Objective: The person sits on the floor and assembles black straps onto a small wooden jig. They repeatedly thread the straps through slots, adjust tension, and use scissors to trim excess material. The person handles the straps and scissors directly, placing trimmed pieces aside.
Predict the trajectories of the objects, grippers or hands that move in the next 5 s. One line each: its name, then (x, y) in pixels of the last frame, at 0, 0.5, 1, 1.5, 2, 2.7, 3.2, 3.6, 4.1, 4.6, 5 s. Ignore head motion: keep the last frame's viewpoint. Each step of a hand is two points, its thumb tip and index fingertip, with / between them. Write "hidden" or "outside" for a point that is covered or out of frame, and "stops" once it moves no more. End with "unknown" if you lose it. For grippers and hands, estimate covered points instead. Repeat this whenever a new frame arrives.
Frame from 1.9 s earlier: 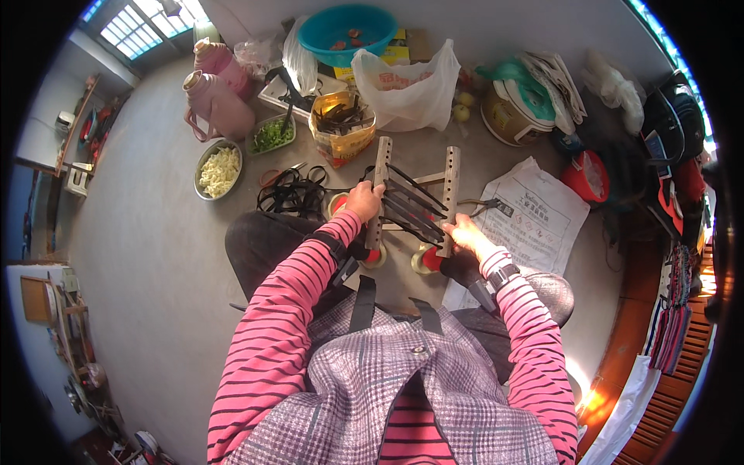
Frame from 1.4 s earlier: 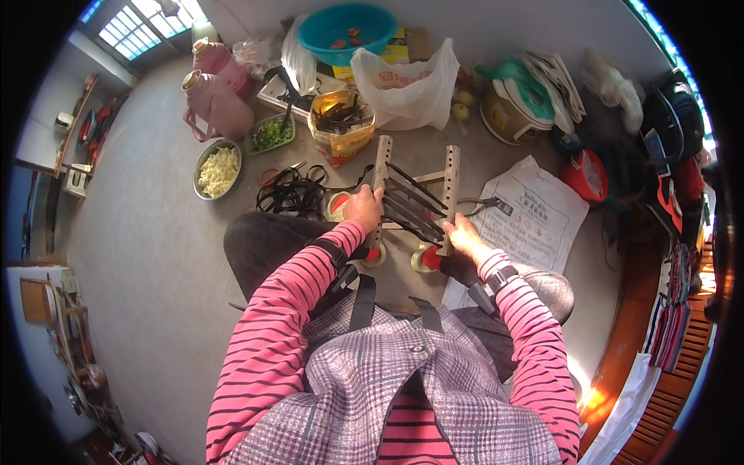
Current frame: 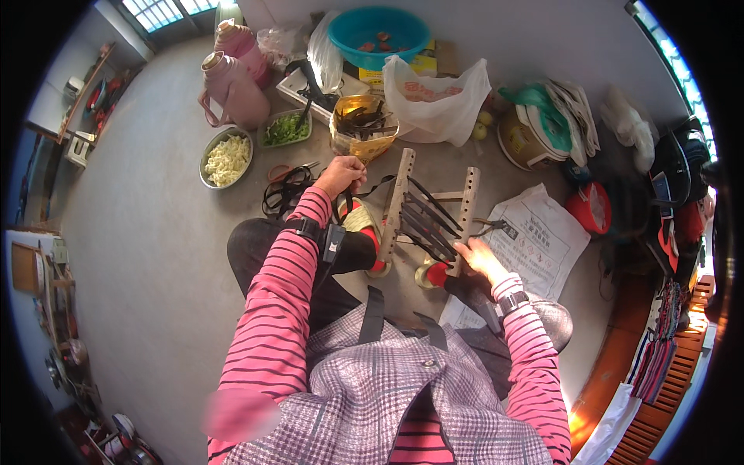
left hand: (362, 172)/(364, 173) (369, 177)/(377, 175) (372, 177)/(379, 177) (376, 177)/(385, 174) (376, 179)/(388, 177) (379, 179)/(396, 174) (382, 179)/(396, 175) (387, 174)/(392, 175) (389, 173)/(396, 168) (396, 172)/(401, 159) (391, 172)/(393, 168)
right hand: (454, 244)/(466, 251) (465, 239)/(482, 235) (441, 200)/(446, 198) (422, 182)/(419, 176) (420, 183)/(415, 175) (420, 184)/(416, 177) (420, 185)/(416, 176) (420, 181)/(418, 175) (419, 185)/(419, 178) (416, 179)/(419, 173) (427, 175)/(431, 174)

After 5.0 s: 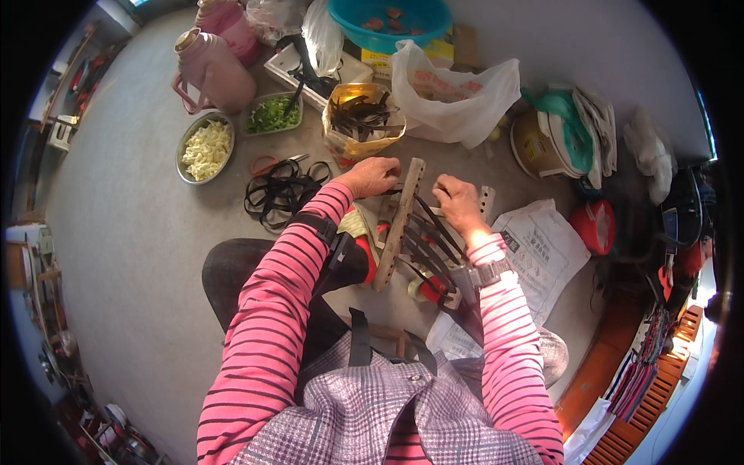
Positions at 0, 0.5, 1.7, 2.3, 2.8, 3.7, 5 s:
wooden stool frame: (429, 229) (428, 229) (433, 234) (435, 239) (433, 245) (426, 238) (428, 232)
long black strap: (282, 193) (283, 193) (288, 195) (292, 196) (297, 201) (298, 198) (297, 195)
thin wire needle: hidden hidden hidden (457, 220) (470, 227) (454, 236) hidden
left hand: (393, 179)/(395, 174) (392, 184)/(391, 184) (419, 172)/(422, 164) (430, 171)/(436, 157) (456, 222)/(451, 218) (440, 228)/(441, 227) (403, 198)/(387, 193)
right hand: (435, 189)/(439, 188) (431, 195)/(428, 190) (487, 227)/(482, 220) (478, 232)/(476, 232) (487, 236)/(486, 237) (471, 250)/(473, 249) (472, 251)/(474, 247)

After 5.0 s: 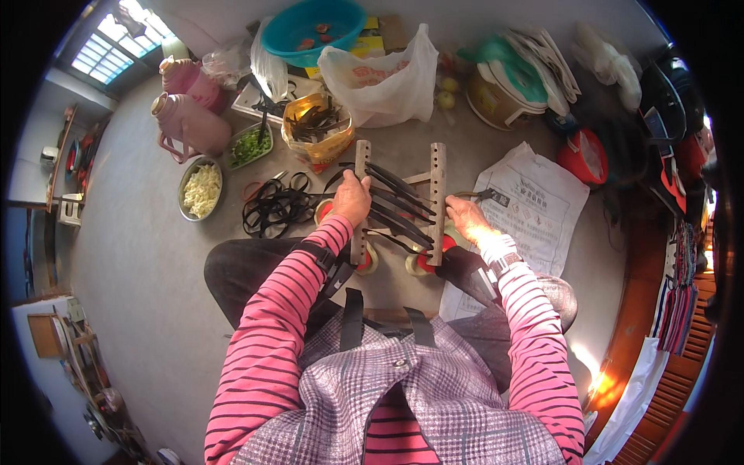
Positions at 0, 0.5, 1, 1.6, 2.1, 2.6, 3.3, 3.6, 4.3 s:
wooden stool frame: (398, 203) (401, 204) (401, 203) (399, 202) (399, 204) (399, 203) (398, 203) (399, 203) (411, 212)
thin wire needle: hidden hidden (485, 203) (509, 174) (493, 167) (492, 174) (490, 173) (493, 170) (467, 141)
left hand: (367, 180)/(352, 180) (366, 175)/(354, 183) (366, 175)/(353, 184) (365, 175)/(352, 183) (366, 174)/(353, 182) (366, 174)/(353, 182) (366, 174)/(353, 182) (365, 174)/(352, 182) (439, 151)/(432, 148)
right hand: (449, 211)/(451, 207) (463, 216)/(461, 213) (494, 215)/(494, 215) (524, 165)/(528, 171) (521, 148)/(515, 155) (503, 153)/(495, 151) (502, 157)/(496, 155) (504, 154)/(498, 150) (465, 151)/(459, 151)

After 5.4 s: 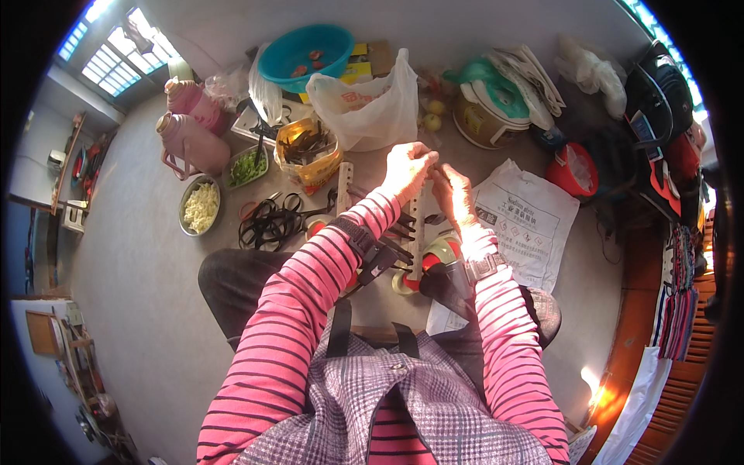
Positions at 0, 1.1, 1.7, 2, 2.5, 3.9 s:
wooden stool frame: (395, 232) (383, 222) stops
left hand: (435, 156)/(433, 162) (350, 205)/(339, 213) stops
right hand: (434, 169)/(429, 174) (440, 228)/(446, 226) (583, 260)/(586, 257) (545, 237)/(551, 230) (432, 222)/(428, 219) (437, 222)/(441, 227)

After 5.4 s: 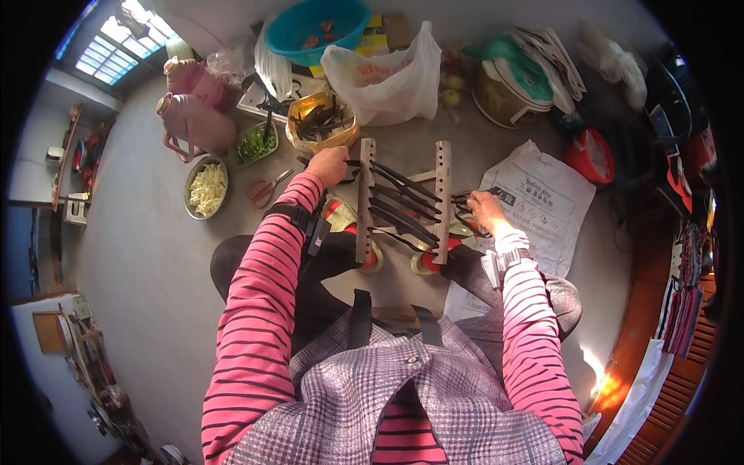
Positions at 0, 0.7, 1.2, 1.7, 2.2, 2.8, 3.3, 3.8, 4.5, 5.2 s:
long black strap: (352, 166) (325, 154) (329, 158) (335, 158) (334, 157) (334, 157) (336, 157) (335, 156) stops
left hand: (343, 162)/(343, 160) (294, 144)/(297, 141) (301, 154)/(301, 151) (309, 147)/(312, 144) (303, 149)/(307, 146) (305, 148)/(305, 146) (307, 146)/(309, 145) (305, 150)/(306, 147) (308, 146)/(311, 145) (295, 143)/(297, 140)
right hand: (468, 201)/(473, 202) (493, 209)/(494, 209) (554, 212)/(555, 211) (455, 207)/(449, 199) (511, 206)/(511, 204) (493, 202)/(491, 188) (461, 204)/(464, 205) (539, 206)/(540, 207) (454, 207)/(455, 211) (499, 205)/(502, 203)

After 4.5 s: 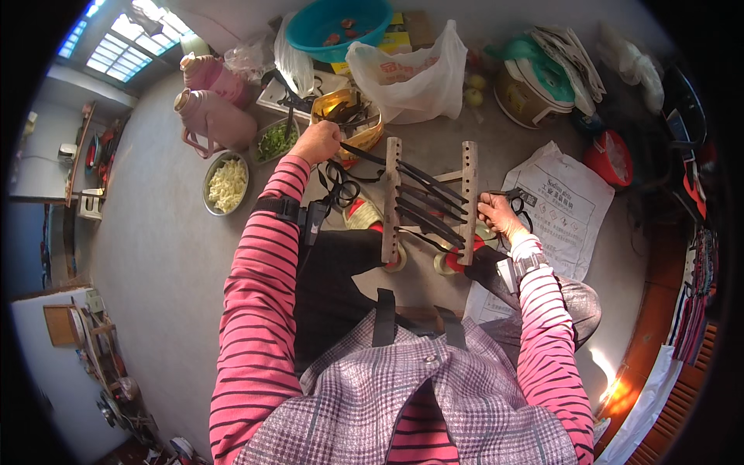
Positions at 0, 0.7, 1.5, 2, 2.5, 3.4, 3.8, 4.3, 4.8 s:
left hand: (333, 143)/(336, 142) (320, 140)/(322, 138) (329, 132)/(330, 131) (332, 142)/(335, 139) (319, 150)/(321, 149) (329, 144)/(330, 140) (336, 151)/(338, 148) (342, 163)/(339, 159) (341, 156)/(342, 154)
right hand: (479, 207)/(479, 212) (522, 206)/(524, 204) (484, 205)/(478, 195) (486, 205)/(484, 206) (572, 203)/(571, 208) (472, 207)/(468, 207) (520, 194)/(520, 198) (590, 199)/(593, 203) (526, 189)/(522, 188)

